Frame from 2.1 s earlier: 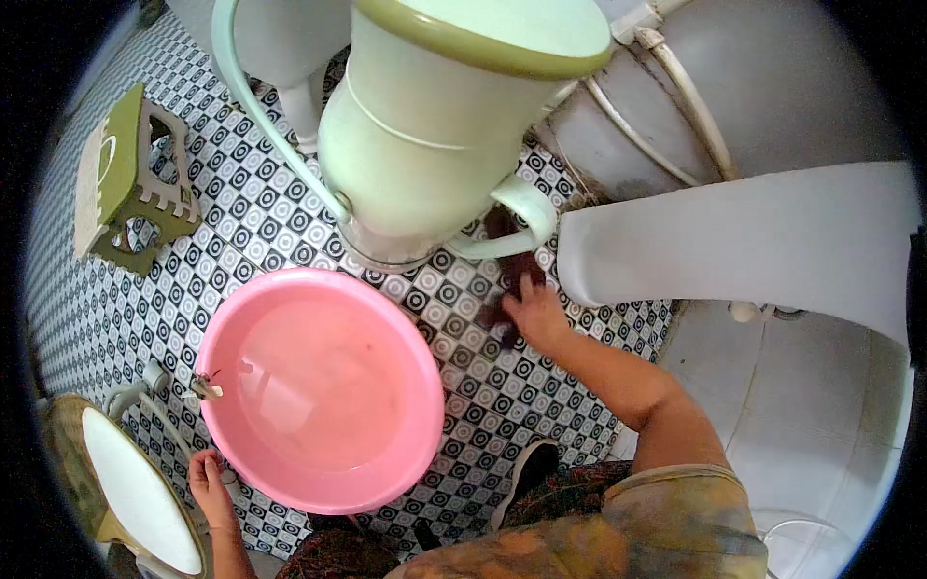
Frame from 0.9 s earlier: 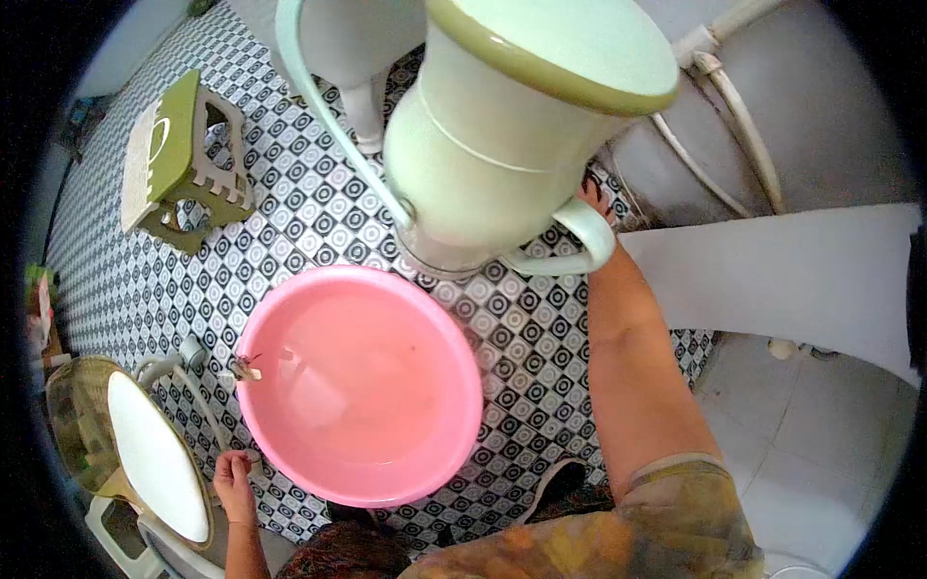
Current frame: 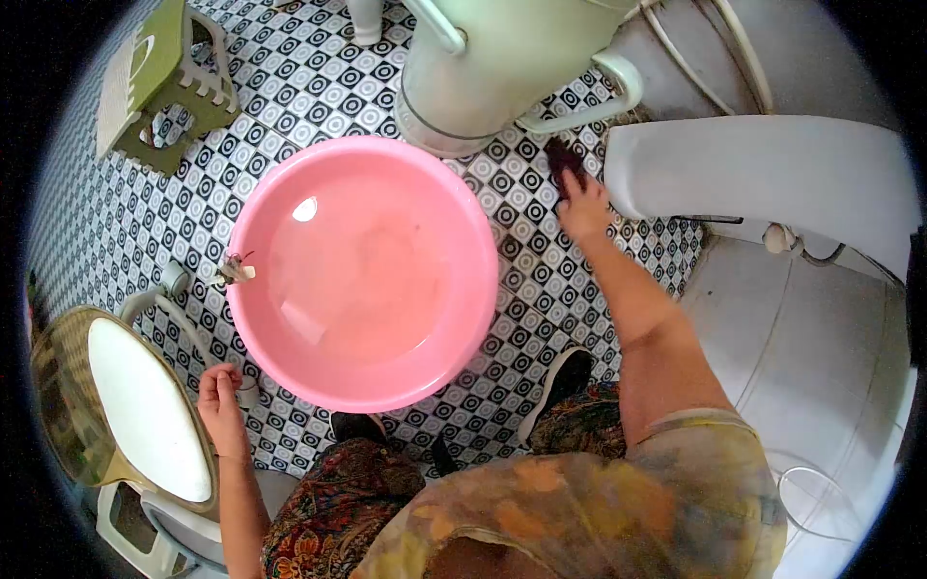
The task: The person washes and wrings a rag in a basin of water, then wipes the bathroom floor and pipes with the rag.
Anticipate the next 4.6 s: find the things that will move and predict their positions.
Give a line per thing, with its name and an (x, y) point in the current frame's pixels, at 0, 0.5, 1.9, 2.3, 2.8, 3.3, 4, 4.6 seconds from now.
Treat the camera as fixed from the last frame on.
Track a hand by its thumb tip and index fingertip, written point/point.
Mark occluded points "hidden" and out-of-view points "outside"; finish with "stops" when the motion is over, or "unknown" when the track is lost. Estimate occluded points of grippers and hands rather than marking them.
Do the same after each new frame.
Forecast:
dark maroon rag: (563, 162) (552, 246) (369, 310) (369, 296) (376, 286) (366, 301) (323, 325) (339, 308)
left hand: (222, 373)/(232, 372) (230, 366)/(239, 362) (355, 278)/(366, 278) (355, 295)/(360, 279) (320, 295)/(331, 275) (321, 292)/(309, 268) (294, 283)/(344, 272) (325, 261)/(355, 251)
right hand: (564, 206)/(566, 172) (562, 255)/(549, 222) (375, 288)/(371, 269) (372, 290)/(382, 278) (429, 249)/(416, 241) (402, 275)/(404, 257) (348, 358)/(332, 340) (328, 334)/(346, 314)

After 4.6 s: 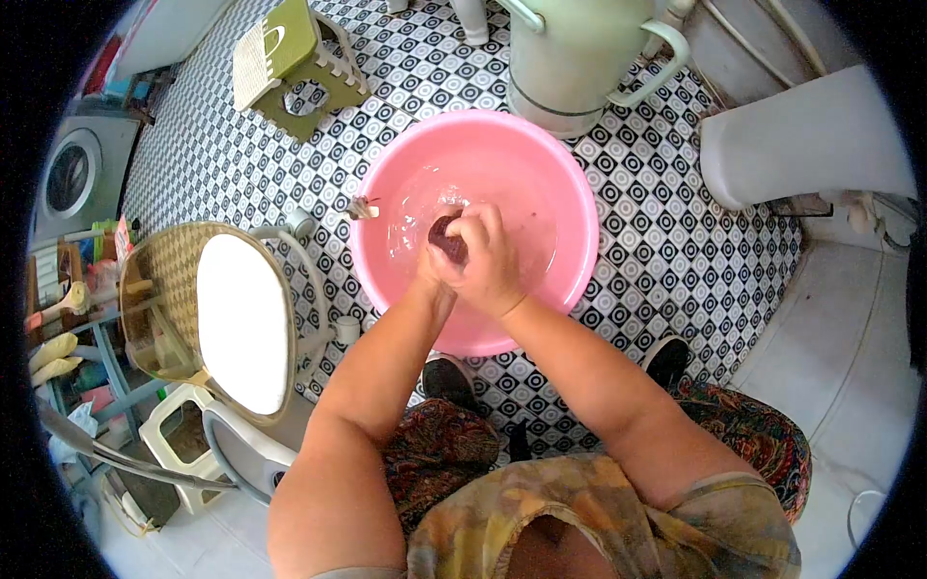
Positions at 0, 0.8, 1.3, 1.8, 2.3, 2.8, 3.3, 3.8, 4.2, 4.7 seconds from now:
dark maroon rag: (449, 240) (469, 225) (461, 228) (441, 244) (439, 269) (455, 267) (446, 305) (435, 315) (456, 305) (456, 291)
left hand: (443, 208)/(470, 204) (425, 226)/(433, 233) (440, 253)/(418, 226) (407, 214)/(447, 215) (441, 217)/(477, 230) (457, 235)/(482, 247) (433, 265)/(447, 265) (425, 285)/(447, 267) (458, 303)/(472, 269) (452, 298)/(443, 248)
right hand: (435, 247)/(454, 229) (488, 154)/(515, 160) (503, 205)/(482, 178) (456, 240)/(445, 231) (422, 267)/(443, 259) (438, 253)/(451, 252) (448, 336)/(460, 321) (469, 270)/(461, 271) (452, 275)/(438, 270) (465, 258)/(459, 266)

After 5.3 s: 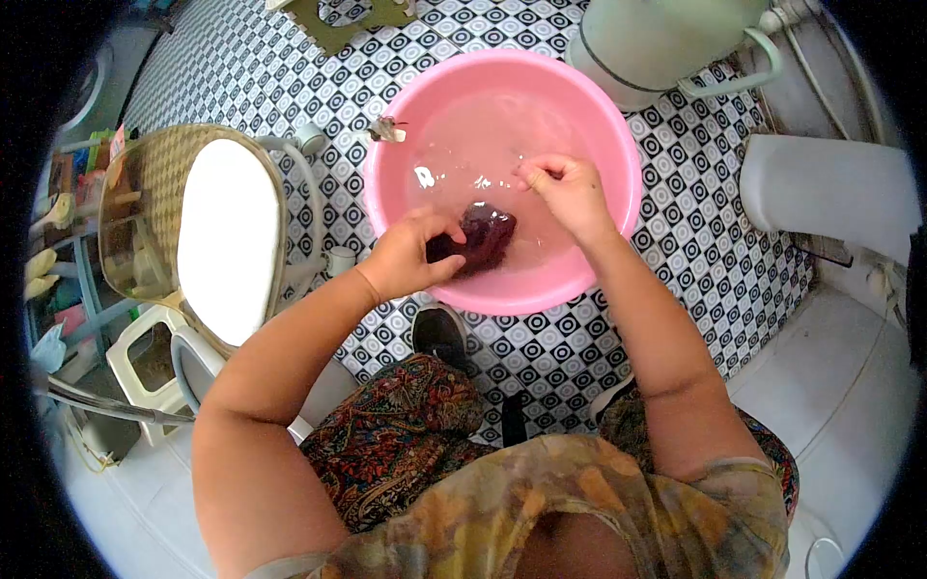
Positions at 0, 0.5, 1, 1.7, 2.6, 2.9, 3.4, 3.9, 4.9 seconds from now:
left hand: (454, 264)/(457, 235) (406, 274)/(415, 249) (307, 58)/(321, 45) (347, 133)/(349, 140) (363, 149)/(363, 151) (368, 154)/(368, 156) (358, 200)/(366, 204) (350, 236)/(354, 239) (319, 145)/(323, 140)
right hand: (522, 168)/(518, 172) (478, 32)/(473, 41) (287, 31)/(301, 35) (367, 105)/(372, 109) (442, 109)/(443, 112) (473, 115)/(471, 120) (453, 137)/(447, 137) (440, 156)/(436, 156) (344, 126)/(351, 133)

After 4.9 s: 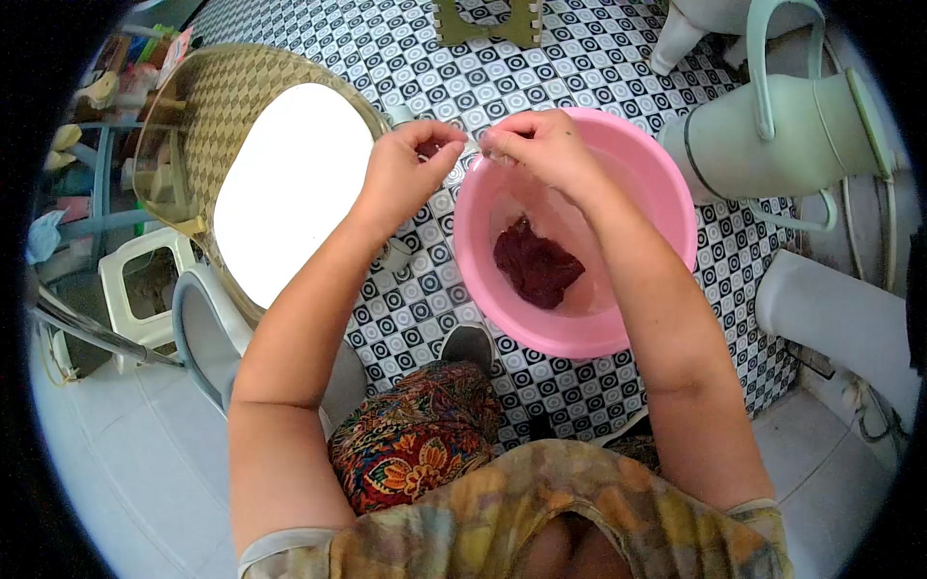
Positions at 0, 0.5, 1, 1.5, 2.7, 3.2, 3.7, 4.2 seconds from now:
dark maroon rag: (536, 263) (536, 263) (536, 263) (536, 263) (613, 256) (765, 291) (788, 197) (774, 196)
left hand: (458, 147)/(459, 142) (443, 212)/(442, 212) (444, 213)/(444, 212) (444, 212)/(442, 214) (542, 214)/(550, 231) (566, 244)/(571, 275) (513, 236)/(524, 262) (492, 253)/(499, 277)
right hand: (488, 139)/(487, 146) (513, 132)/(507, 129) (541, 154)/(538, 108) (556, 215)/(559, 208) (642, 259)/(624, 214) (785, 300)/(772, 265) (780, 225)/(796, 203) (754, 214)/(768, 194)

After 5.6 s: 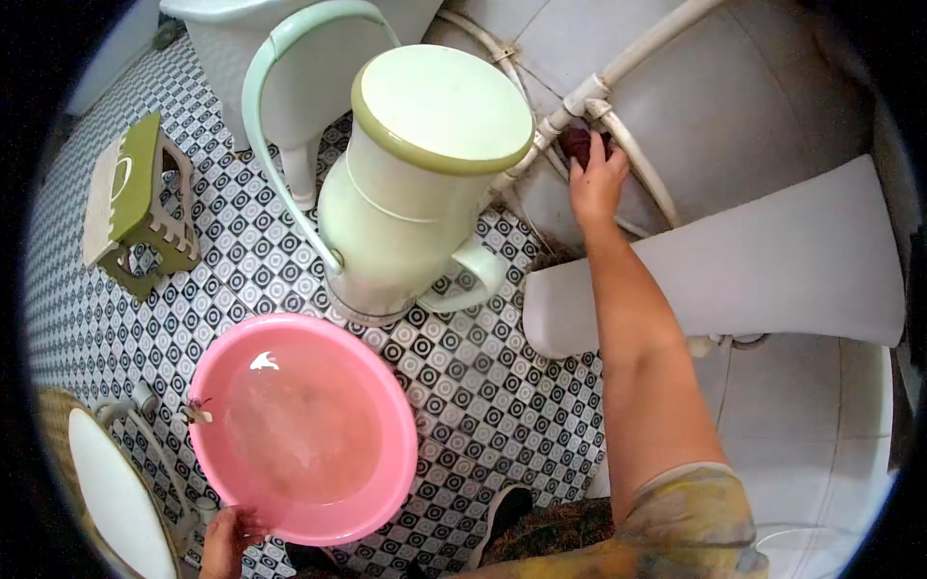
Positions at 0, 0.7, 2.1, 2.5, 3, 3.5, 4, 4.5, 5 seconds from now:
dark maroon rag: (582, 146) (590, 186) (580, 198) (608, 102) (586, 77) (523, 196) (511, 188) (527, 216) (637, 114)
left hand: (228, 507)/(248, 512) (223, 500)/(245, 505) (235, 501)/(250, 504) (244, 502)/(256, 501) (253, 485)/(264, 487) (242, 504)/(255, 502) (252, 514)/(265, 513) (249, 510)/(259, 509) (254, 502)/(264, 499)
right hand: (577, 168)/(594, 140) (586, 194)/(585, 186) (578, 197)/(580, 182) (636, 125)/(618, 82) (588, 112)/(576, 72) (531, 149)/(531, 131) (490, 210)/(491, 195) (542, 229)/(530, 192) (632, 143)/(630, 118)

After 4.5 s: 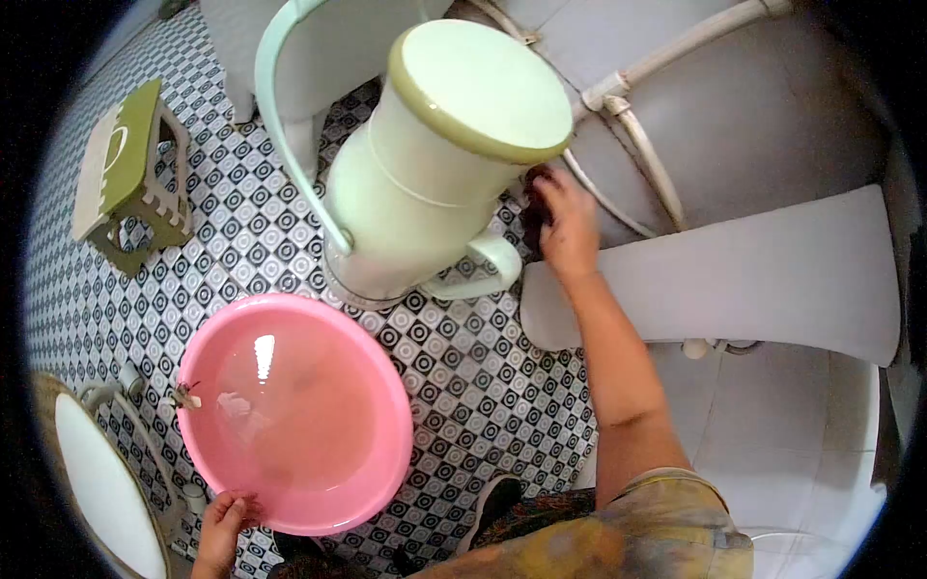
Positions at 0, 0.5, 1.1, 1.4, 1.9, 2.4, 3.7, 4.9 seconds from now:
dark maroon rag: (537, 207) (656, 115) (629, 128) (628, 137) (638, 153) (650, 179) (525, 249) (503, 242)
left hand: (240, 500)/(249, 498) (245, 492)/(255, 488) (238, 499)/(247, 496) (244, 493)/(253, 487) (230, 506)/(239, 504) (237, 496)/(245, 490) (256, 526)/(261, 519) (253, 510)/(260, 503)
right hand: (552, 221)/(543, 183) (648, 144)/(648, 118) (616, 130)/(642, 94) (626, 131)/(645, 115) (634, 141)/(657, 121) (646, 166)/(672, 148) (528, 236)/(557, 229) (488, 284)/(491, 257)

